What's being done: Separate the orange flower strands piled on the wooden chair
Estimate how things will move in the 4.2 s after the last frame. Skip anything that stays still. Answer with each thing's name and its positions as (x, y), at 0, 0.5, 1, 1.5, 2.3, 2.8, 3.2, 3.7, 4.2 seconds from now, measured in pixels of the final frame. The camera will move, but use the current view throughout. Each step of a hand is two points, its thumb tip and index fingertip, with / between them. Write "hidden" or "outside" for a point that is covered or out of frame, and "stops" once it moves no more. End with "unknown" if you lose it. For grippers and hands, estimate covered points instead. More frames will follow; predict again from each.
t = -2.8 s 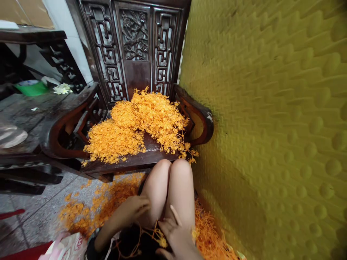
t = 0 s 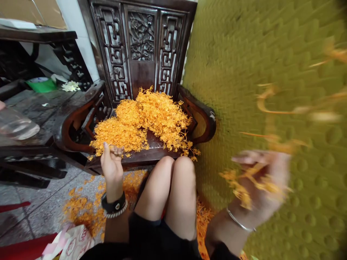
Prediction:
long branched orange flower strand: (263, 162) (199, 144) (189, 148) (182, 154) (185, 149) (184, 149) (175, 152) (212, 155) (197, 161)
left hand: (106, 141)/(113, 151) (123, 130)/(127, 137) (145, 126)/(149, 123) (172, 140)/(176, 149) (170, 156)/(169, 152) (169, 150)/(170, 156) (152, 136)/(158, 144) (128, 139)/(131, 144) (159, 165)/(172, 161)
right hand: (281, 151)/(262, 157) (200, 140)/(204, 153) (190, 148)/(194, 161) (179, 150)/(184, 161) (185, 149)/(180, 151) (180, 155)/(177, 160) (172, 156)/(166, 163) (202, 154)/(199, 152) (192, 163)/(191, 164)

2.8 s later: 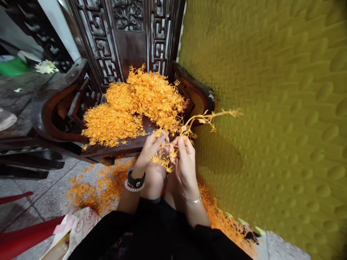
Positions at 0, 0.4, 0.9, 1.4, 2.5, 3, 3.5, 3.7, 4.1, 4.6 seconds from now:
long branched orange flower strand: (182, 134) (173, 137) (212, 137) (195, 145) (181, 144) (176, 141) (180, 138) (169, 140) (166, 143) (193, 145)
left hand: (167, 134)/(167, 141) (147, 121)/(154, 129) (122, 125)/(125, 131) (156, 151)/(170, 146) (155, 139)/(160, 149) (137, 137)/(153, 147) (145, 137)/(156, 148) unknown
right hand: (178, 139)/(175, 145) (169, 141)/(164, 148) (201, 136)/(198, 135) (190, 147)/(190, 148) (187, 142)/(184, 151) (181, 143)/(180, 154) (180, 139)/(176, 153) (174, 140)/(175, 152) (168, 143)/(173, 154) (202, 143)/(206, 155)

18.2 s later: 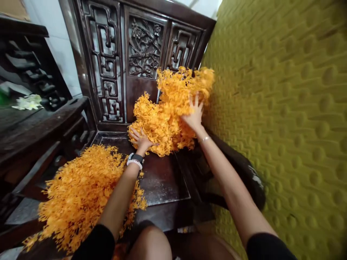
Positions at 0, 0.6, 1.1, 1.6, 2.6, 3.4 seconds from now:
large bundle of orange flower strands: (169, 112) (170, 117) (179, 125) (182, 121) (169, 126) (179, 137)
small bunch of orange flower strands: hidden hidden hidden (285, 119) (186, 188) (193, 202)
left hand: (155, 141)/(139, 128) (144, 156)/(134, 133) (178, 163)/(146, 131) (182, 121)/(172, 104) (182, 116)/(164, 104) (176, 181)/(176, 153)

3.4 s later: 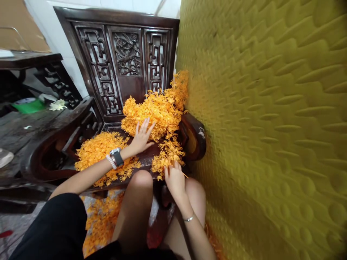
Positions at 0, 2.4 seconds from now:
small bunch of orange flower strands: (168, 155) (174, 146)
left hand: (156, 143)/(155, 125) (155, 102)/(155, 104)
right hand: (167, 167)/(167, 169) (170, 139)/(171, 144)

